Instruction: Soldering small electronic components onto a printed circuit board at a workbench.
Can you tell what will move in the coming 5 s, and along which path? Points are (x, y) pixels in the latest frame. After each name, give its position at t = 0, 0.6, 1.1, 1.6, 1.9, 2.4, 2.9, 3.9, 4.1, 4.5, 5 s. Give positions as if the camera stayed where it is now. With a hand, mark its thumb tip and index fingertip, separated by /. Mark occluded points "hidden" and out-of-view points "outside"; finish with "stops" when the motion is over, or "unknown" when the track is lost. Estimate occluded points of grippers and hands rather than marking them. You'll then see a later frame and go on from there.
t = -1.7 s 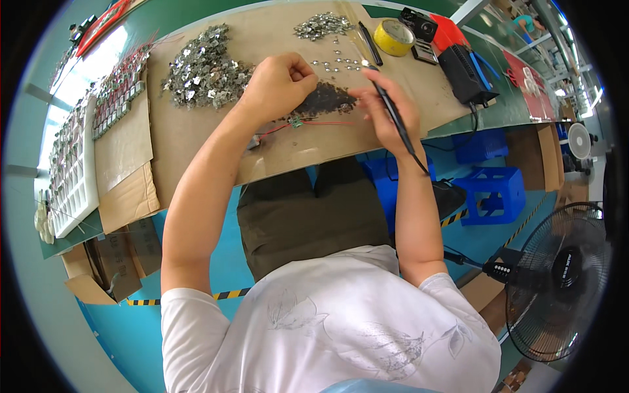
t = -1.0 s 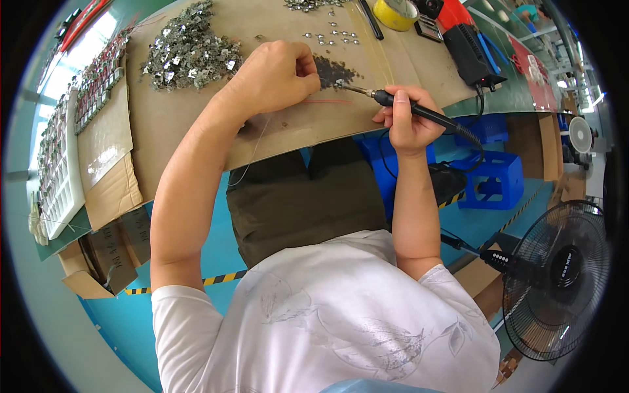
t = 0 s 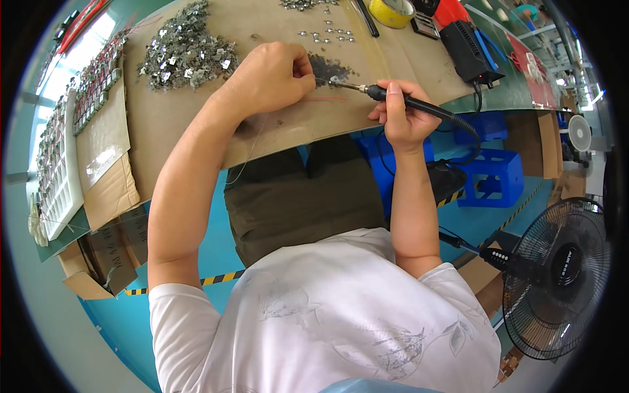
black soldering iron: (401, 99) (404, 101) (362, 107) (358, 111) (363, 108) (368, 129) (407, 102) (400, 100) (400, 100) (397, 101) (383, 79)
thin silver solder wire: (255, 144) (246, 165) (237, 171) (238, 169) (238, 168) (238, 167) (247, 160) (252, 160) (252, 161) (250, 163) hidden
small green circuit board with red wires and motor: (314, 99) (314, 99) (314, 99) (277, 106) (280, 108) (321, 108) (326, 116) (329, 110) (329, 110) (327, 111) hidden
left hand: (305, 79)/(300, 74) (308, 78)/(301, 74) (289, 39)/(295, 40) (296, 102)/(294, 93) (297, 103)/(293, 97) (319, 89)/(312, 80) (319, 86)/(311, 81) (319, 82)/(311, 78) (318, 82)/(311, 79) (316, 84)/(309, 81) (305, 87)/(299, 86)
right hand: (389, 84)/(381, 85) (391, 86)/(383, 85) (345, 96)/(344, 78) (341, 105)/(345, 87) (344, 100)/(353, 84) (350, 116)/(353, 100) (395, 88)/(387, 85) (387, 87)/(381, 84) (388, 88)/(380, 84) (384, 89)/(377, 86) (362, 68)/(360, 52)

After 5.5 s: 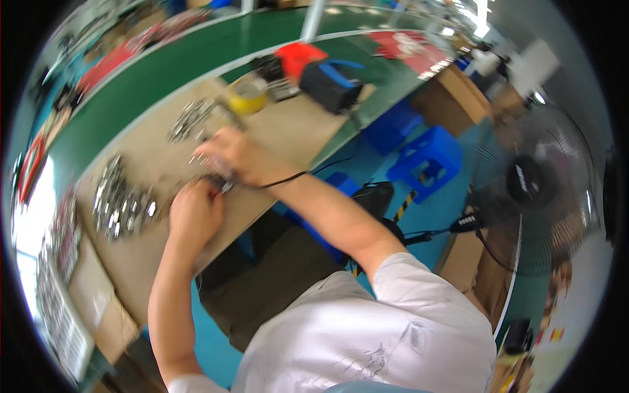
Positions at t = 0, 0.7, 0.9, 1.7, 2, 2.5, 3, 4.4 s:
black soldering iron: (222, 167) (227, 167) (242, 172) (262, 170) (261, 173) (260, 172) (271, 168) (295, 173)
small green circuit board with red wires and motor: hidden hidden (231, 208) (241, 206) (239, 208) (211, 200) (220, 196) hidden
left hand: (217, 195)/(214, 196) (217, 196)/(215, 196) (218, 196)/(213, 197) (227, 191)/(221, 189) (225, 193)/(220, 191) (202, 187)/(197, 186) (204, 156)/(194, 149) (223, 186)/(217, 183)
right hand: (214, 159)/(203, 150) (218, 161)/(208, 155) (231, 170)/(221, 164) (250, 171)/(236, 162) (250, 173)/(235, 164) (247, 175)/(234, 166) (250, 167)/(242, 158) (279, 166)/(275, 170)

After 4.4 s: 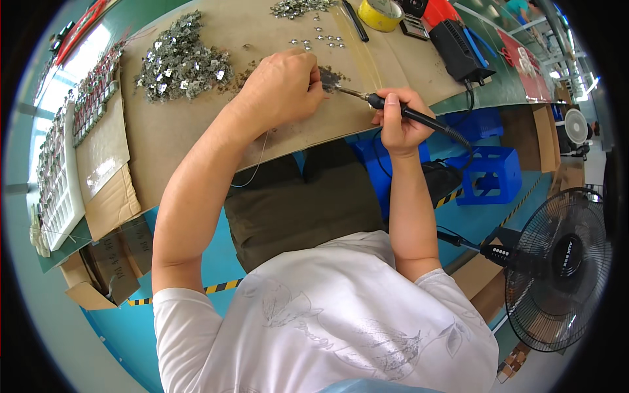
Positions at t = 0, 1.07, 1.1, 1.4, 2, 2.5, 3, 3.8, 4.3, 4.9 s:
thin silver solder wire: (261, 157) (261, 157) (261, 157) (262, 156) (261, 154) (248, 158) (246, 168) (254, 173) (253, 162) (255, 162)
left hand: (313, 84)/(306, 78) (315, 86)/(308, 81) (315, 85)/(309, 81) (317, 86)/(312, 81) (319, 78)/(312, 74) (308, 88)/(307, 81) (308, 89)/(305, 83) (318, 92)/(313, 91) (317, 86)/(312, 84) (319, 86)/(312, 82)

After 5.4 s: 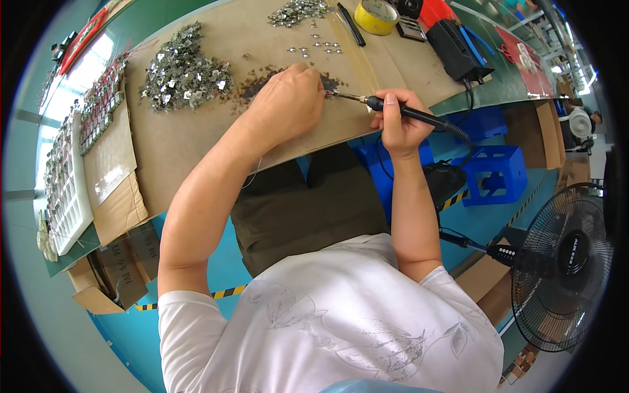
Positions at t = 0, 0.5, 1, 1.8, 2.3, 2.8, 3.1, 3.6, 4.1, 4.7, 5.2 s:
black soldering iron: (399, 109) (399, 109) (409, 99) (300, 36) (245, 51) (358, 66) (349, 70) (350, 76) (359, 71) (380, 70) (376, 69)
small green circuit board with red wires and motor: hidden hidden hidden hidden hidden hidden hidden (298, 89) (266, 95) hidden hidden
left hand: (320, 91)/(313, 89) (320, 91)/(314, 89) (322, 92)/(316, 88) (317, 96)/(310, 93) (312, 95)/(311, 90) (312, 96)/(307, 92) (310, 96)/(305, 92) (290, 97)/(278, 91) (251, 126)/(230, 126) (119, 107)/(119, 115) (61, 205)/(66, 210)
right hand: (386, 94)/(379, 95) (387, 94)/(380, 95) (400, 84)/(392, 81) (279, 33)/(262, 22) (241, 52)/(222, 47) (342, 60)/(339, 44) (346, 66)/(338, 53) (345, 72)/(337, 56) (344, 66)/(336, 49) (357, 64)/(351, 46) (357, 64)/(352, 46)

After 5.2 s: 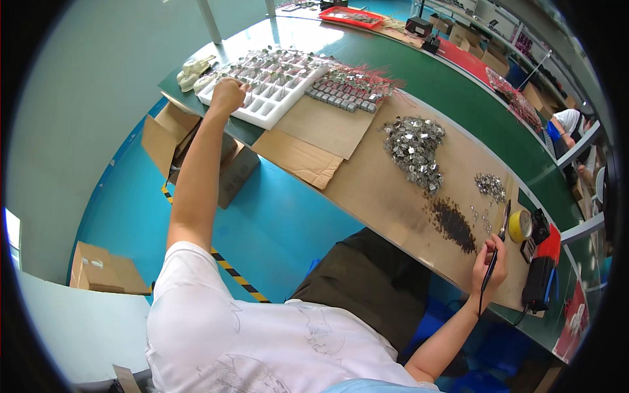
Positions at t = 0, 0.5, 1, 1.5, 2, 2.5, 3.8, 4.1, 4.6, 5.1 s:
black soldering iron: (493, 258) (490, 264) (479, 254) (476, 249) (473, 249) (489, 254) (481, 261) (485, 259) (493, 287) (484, 286)
small green circuit board with red wires and motor: hidden hidden hidden hidden (350, 90) (444, 254) (449, 255) stops
left hand: (250, 84)/(247, 92) (352, 102)/(344, 100) (342, 100)/(340, 96) (334, 105)/(331, 100) (346, 97)/(346, 82) (420, 232)/(428, 227) (471, 212)/(465, 212) (472, 211)/(466, 211) (464, 228)/(460, 224) (460, 234)/(457, 229)
right hand: (488, 247)/(496, 234) (483, 249)/(490, 238) (477, 248)/(483, 238) (474, 245)/(479, 237) (474, 244)/(479, 236) (484, 243)/(492, 236) (472, 251)/(478, 242) (474, 252)/(483, 238) (491, 274)/(496, 266) (484, 273)/(483, 270)

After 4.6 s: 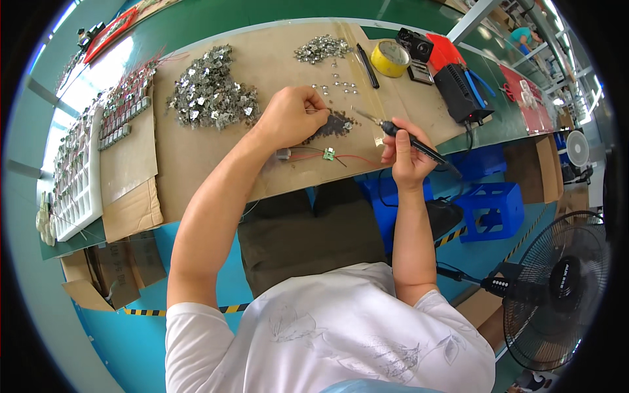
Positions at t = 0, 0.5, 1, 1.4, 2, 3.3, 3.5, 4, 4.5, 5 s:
black soldering iron: (411, 140) (399, 146) (400, 146) (399, 146) (393, 146) (390, 144) (374, 149) (364, 164) (384, 161) (404, 145)
thin silver solder wire: (252, 208) (250, 208) (249, 210) (248, 210) hidden hidden hidden hidden hidden (260, 197)
small green circuit board with red wires and motor: (329, 154) (329, 154) (329, 154) (329, 154) (329, 154) (335, 153) (333, 143) (306, 142) (323, 149) (337, 141)
left hand: (325, 112)/(319, 111) (326, 120)/(320, 118) (329, 121)/(322, 118) (328, 122)/(320, 118) (318, 121)/(312, 119) (331, 158)/(327, 143) (328, 147)/(328, 132) (321, 128)/(314, 129) (317, 125)/(311, 120) (329, 127)/(321, 123)
right hand: (396, 130)/(395, 117) (387, 135)/(384, 132) (387, 135)/(383, 133) (384, 134)/(380, 132) (376, 134)/(375, 135) (369, 132)/(369, 119) (354, 142)/(356, 127) (350, 148)/(352, 139) (363, 143)/(371, 124) (391, 133)/(389, 127)

